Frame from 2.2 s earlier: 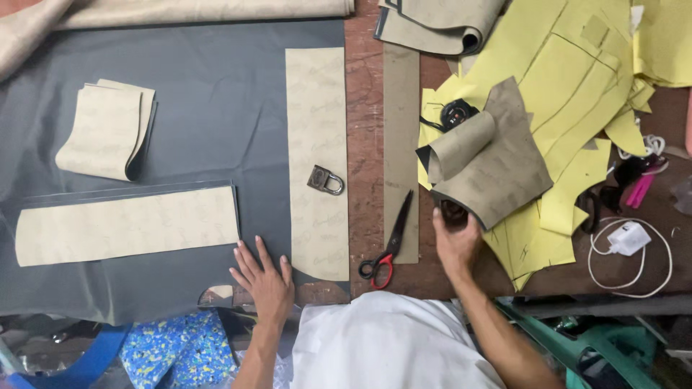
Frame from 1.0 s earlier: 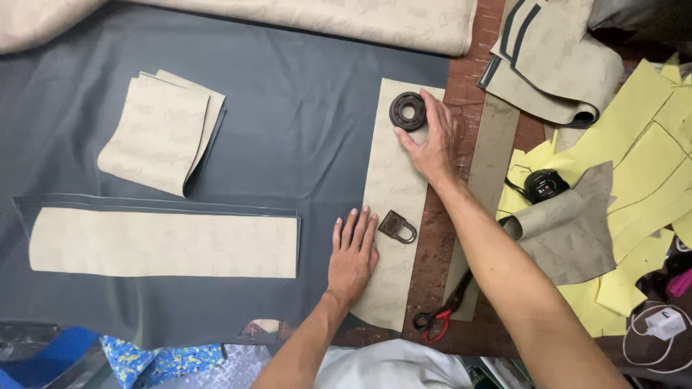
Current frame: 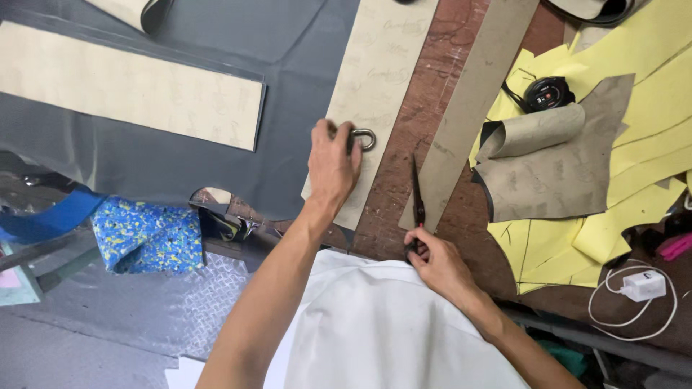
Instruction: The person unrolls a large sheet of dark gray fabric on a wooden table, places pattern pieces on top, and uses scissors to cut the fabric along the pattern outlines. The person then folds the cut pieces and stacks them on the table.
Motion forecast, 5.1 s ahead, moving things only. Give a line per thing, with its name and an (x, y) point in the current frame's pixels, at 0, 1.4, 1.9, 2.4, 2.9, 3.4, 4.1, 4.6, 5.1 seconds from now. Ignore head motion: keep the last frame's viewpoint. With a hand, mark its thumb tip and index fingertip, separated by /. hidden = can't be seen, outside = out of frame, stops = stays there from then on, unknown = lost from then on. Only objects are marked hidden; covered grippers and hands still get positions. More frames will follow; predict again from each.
metal padlock: (356, 138) (312, 195) stops
red and black scissors: (418, 216) (420, 248) (423, 248) (418, 246) (417, 250) (406, 250) (397, 247) stops
left hand: (357, 146)/(350, 127) (356, 246)/(342, 224) (358, 247)/(344, 225) (358, 247)/(345, 225) (358, 247)/(344, 225) (358, 248)/(335, 213) (361, 249)/(324, 210) stops
right hand: (409, 255)/(409, 242) (443, 284)/(436, 266) (442, 284)/(435, 267) (440, 281)/(436, 265) (432, 281)/(429, 269) (420, 282)/(417, 270) (410, 284)/(410, 270) (408, 284)/(408, 268) (404, 284)/(407, 268)

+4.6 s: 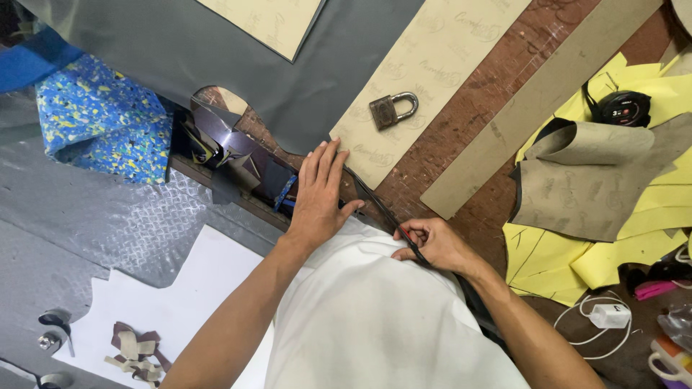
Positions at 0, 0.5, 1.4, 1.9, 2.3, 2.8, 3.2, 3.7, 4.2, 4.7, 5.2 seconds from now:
red and black scissors: (389, 217) (389, 217) (378, 212) (372, 203) (369, 202) (362, 196) (362, 195) (371, 207) (390, 189) (368, 188) (322, 191)
left hand: (361, 208)/(345, 152) (360, 209)/(345, 151) (355, 212)/(342, 141) (320, 153)/(346, 121) (316, 144)/(350, 122) (315, 143)/(348, 123) (317, 147)/(352, 128) (348, 160)/(355, 137) (366, 194)/(377, 141) (340, 166)/(358, 156) (302, 129)/(314, 132)
right hand: (394, 259)/(398, 244) (391, 257)/(397, 243) (373, 253)/(382, 241) (365, 247)/(374, 235) (359, 244)/(370, 233) (354, 241)/(362, 231) (353, 241)/(362, 232) (367, 245)/(374, 239) (370, 202)/(372, 198) (337, 180)/(333, 182) (313, 220)/(296, 218)

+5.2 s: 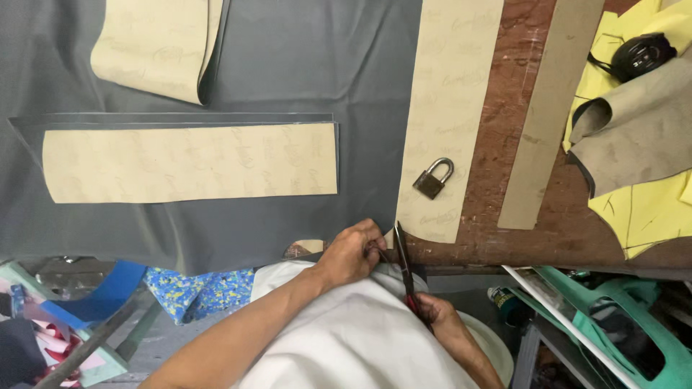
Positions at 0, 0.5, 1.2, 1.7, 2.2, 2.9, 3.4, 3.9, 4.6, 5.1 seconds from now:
red and black scissors: (405, 270) (396, 276) (391, 273) (393, 267) (394, 258) (398, 238) (399, 225) (404, 208) (408, 172) (410, 146)
left hand: (372, 252)/(382, 248) (371, 251)/(384, 247) (368, 252)/(384, 234) (369, 254)/(383, 238) (367, 255)/(383, 239) (363, 256)/(381, 246) (363, 258)/(381, 247) stops
right hand: (421, 302)/(402, 305) (386, 321)/(387, 305) (377, 317)/(380, 302) (372, 303)/(379, 291) (373, 293)/(380, 281) (378, 274)/(383, 265) (379, 260)/(384, 251) (383, 242)/(388, 235) (387, 208)/(392, 203) (388, 181)/(393, 180)

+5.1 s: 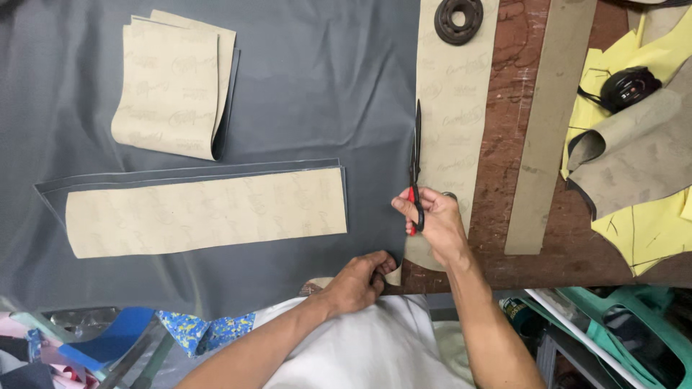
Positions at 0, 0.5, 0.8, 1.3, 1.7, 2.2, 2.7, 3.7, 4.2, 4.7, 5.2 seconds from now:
red and black scissors: (415, 170) (415, 145) (414, 143) (415, 124) (417, 104) (414, 80) (410, 55) (505, 54) outside outside outside
left hand: (374, 283)/(391, 272) (374, 281)/(391, 269) (375, 279)/(392, 268) (375, 280)/(391, 269) (375, 280)/(392, 270) (373, 276)/(389, 268) (373, 275)/(388, 266) (409, 108)/(398, 86) (456, 19)/outside (454, 24)/outside (450, 25)/outside
right hand: (395, 205)/(400, 203) (395, 180)/(399, 180) (396, 174)/(400, 174) (395, 154)/(400, 155) (395, 135)/(400, 136) (393, 108)/(399, 112) (392, 85)/(398, 93) (496, 104)/(503, 98) (576, 29)/(583, 12) (568, 3)/outside (558, 5)/outside

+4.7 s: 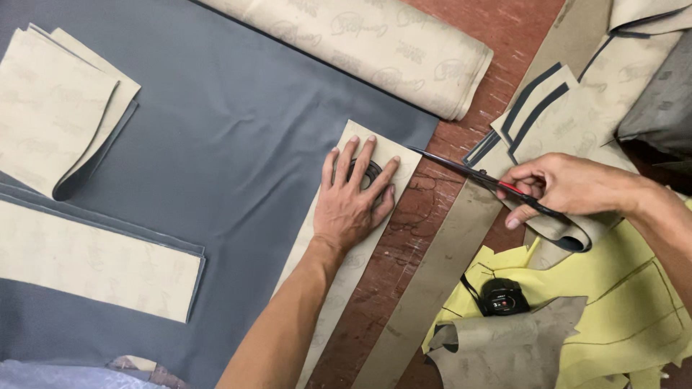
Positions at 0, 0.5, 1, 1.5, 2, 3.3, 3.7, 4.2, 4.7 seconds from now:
round dark metal bearing weight: (363, 176) (363, 176) (363, 176) (363, 176) (363, 176) (363, 176) (363, 176) (371, 192) (383, 285)
red and black scissors: (483, 178) (475, 177) (455, 171) (449, 168) (437, 164) (418, 154) (422, 157) (450, 288) (434, 317)
left hand: (391, 189)/(394, 161) (388, 186)/(398, 155) (390, 185)/(381, 146) (391, 184)/(379, 147) (391, 184)/(375, 156) (385, 182)/(369, 156) (387, 184)/(368, 153) (388, 218)/(373, 181) outside
right hand: (504, 229)/(507, 206) (494, 225)/(499, 203) (472, 218)/(477, 195) (467, 212)/(468, 194) (452, 209)/(456, 189) (433, 198)/(431, 177) (436, 212)/(449, 192) (424, 342)/(449, 323) outside/(341, 367)

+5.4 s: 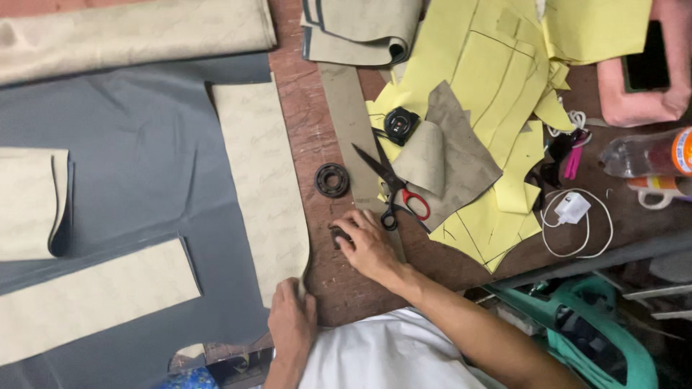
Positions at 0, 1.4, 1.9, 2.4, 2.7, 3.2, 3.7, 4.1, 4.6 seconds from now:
long beige fabric pattern strip: (265, 189) (257, 183) (263, 185) (271, 189) (270, 193) (271, 195) (268, 192) (188, 275) (176, 215)
curled beige and dark gray fabric scrap: (446, 159) (446, 159) (448, 160) (417, 187) (414, 189) (407, 194) stops
white marking pencil: hidden hidden hidden hidden hidden hidden (441, 155) (423, 161) (504, 157)
left hand: (308, 291)/(296, 281) (248, 290)/(250, 286) (252, 291)/(255, 287) (261, 281)/(263, 279) (262, 281)/(264, 281) (266, 282)/(267, 279) (259, 288)/(261, 284) (136, 335)/(135, 290) (16, 179)/(29, 176)
right hand: (339, 238)/(338, 219) (416, 187)/(425, 152) (454, 158)/(472, 143) (430, 224)/(430, 198) (452, 176)/(464, 161) (472, 180)/(475, 176) (482, 151)/(474, 139) (431, 172)/(430, 158) (513, 141)/(515, 136)

